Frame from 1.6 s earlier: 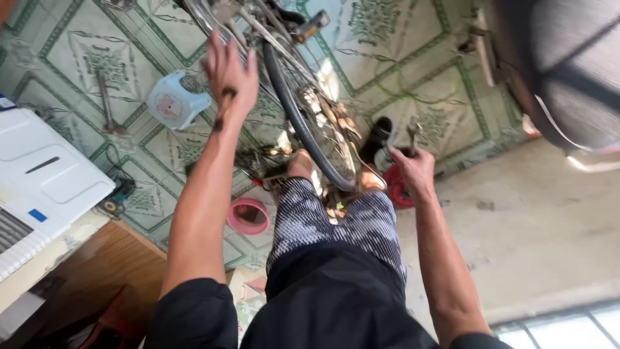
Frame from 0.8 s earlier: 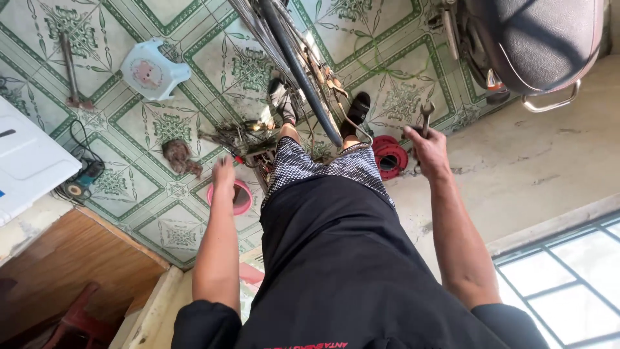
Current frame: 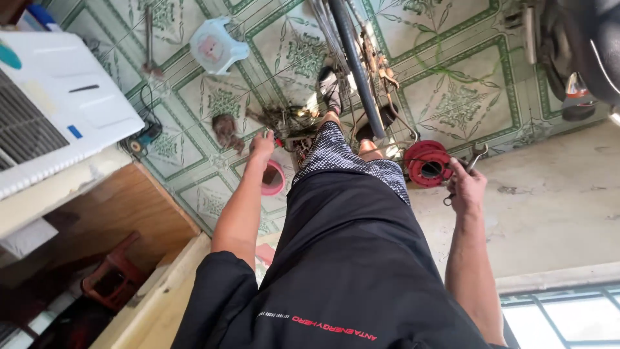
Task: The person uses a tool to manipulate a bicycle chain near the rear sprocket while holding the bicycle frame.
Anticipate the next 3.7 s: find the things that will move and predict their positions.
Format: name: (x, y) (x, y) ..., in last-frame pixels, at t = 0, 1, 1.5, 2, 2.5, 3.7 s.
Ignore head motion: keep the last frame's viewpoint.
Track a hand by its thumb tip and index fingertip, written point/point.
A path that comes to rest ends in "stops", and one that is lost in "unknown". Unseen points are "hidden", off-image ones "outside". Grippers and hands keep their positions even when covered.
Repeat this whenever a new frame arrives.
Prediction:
metal wrenches: (467, 172) (462, 220) (375, 248) (373, 207) (374, 197) (335, 173)
left hand: (271, 130)/(261, 131) (212, 156)/(198, 152) (165, 41)/(158, 46) outside outside (419, 40)/(430, 22)
right hand: (453, 160)/(452, 161) (452, 208)/(452, 206) (371, 239)/(366, 243) (372, 196)/(370, 197) (375, 184)/(374, 186) (338, 165)/(331, 166)

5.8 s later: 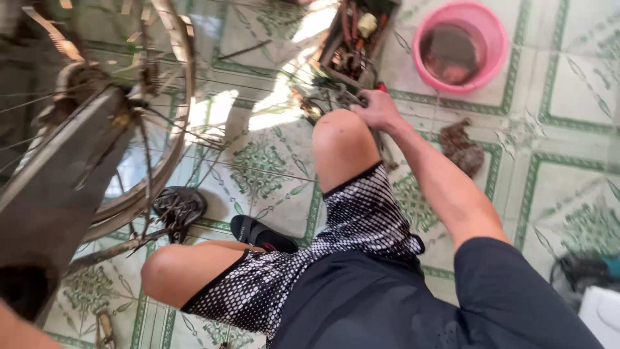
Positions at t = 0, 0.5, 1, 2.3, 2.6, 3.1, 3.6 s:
metal wrenches: (355, 99) (360, 62) (236, 100) (187, 178) (202, 157) (203, 160) (213, 185)
right hand: (352, 108)/(359, 96) (346, 69)/(353, 61) (222, 107)/(229, 109) (180, 184)/(185, 187) (209, 169)/(212, 162) (202, 170)/(206, 168) (207, 190)/(211, 190)

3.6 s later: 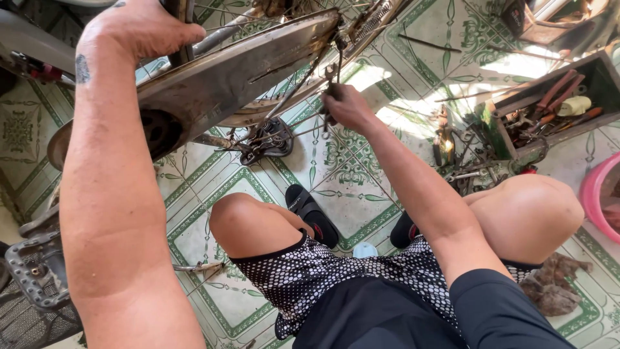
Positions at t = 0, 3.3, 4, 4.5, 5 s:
metal wrenches: (330, 94) (355, 59) (353, 62) (358, 63) (364, 63)
right hand: (324, 94)/(323, 98) (352, 69)/(356, 66) (345, 65)/(344, 70) unknown

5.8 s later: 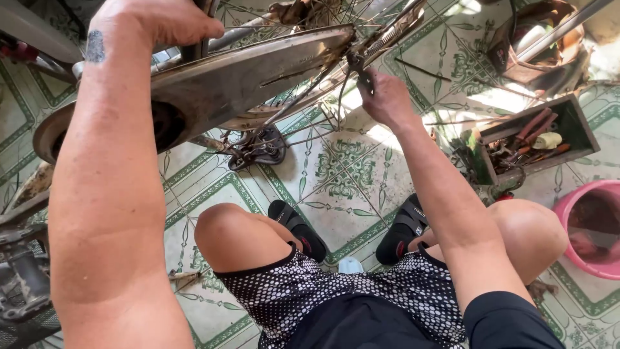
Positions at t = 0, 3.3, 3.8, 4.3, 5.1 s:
metal wrenches: (364, 76) (369, 62) (337, 73) (362, 74) (336, 93)
right hand: (359, 82)/(361, 76) (369, 65)/(368, 58) (324, 73)/(325, 71) (360, 81)/(362, 77) (326, 97)/(322, 98)

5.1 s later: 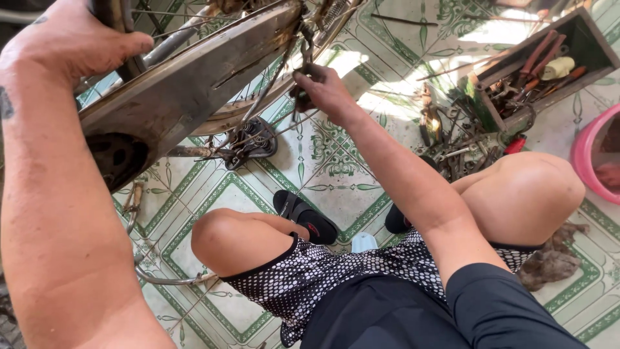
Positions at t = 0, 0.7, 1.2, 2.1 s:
metal wrenches: (306, 68) (328, 43) (315, 76) (294, 78)
left hand: (148, 43)/(125, 32) (149, 42)/(130, 44) (144, 45)/(115, 38) (143, 44)/(119, 42)
right hand: (296, 75)/(294, 76) (330, 45)/(337, 47) (308, 85)/(307, 83) (291, 77)/(290, 81)

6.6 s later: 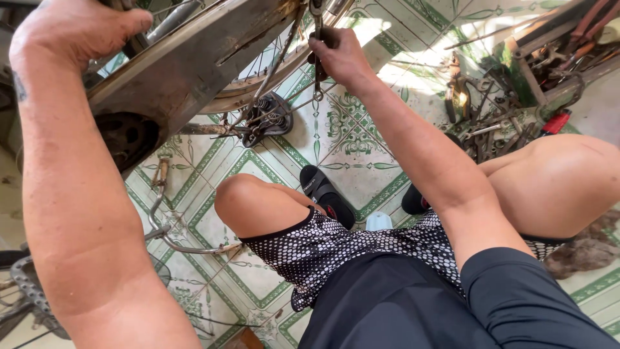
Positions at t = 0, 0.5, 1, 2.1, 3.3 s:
metal wrenches: (318, 44) (351, 7) outside (348, 9) (343, 16)
right hand: (311, 44)/(311, 46) (349, 16)/(351, 10) outside (348, 16)/(349, 8) (341, 31)/(343, 25)

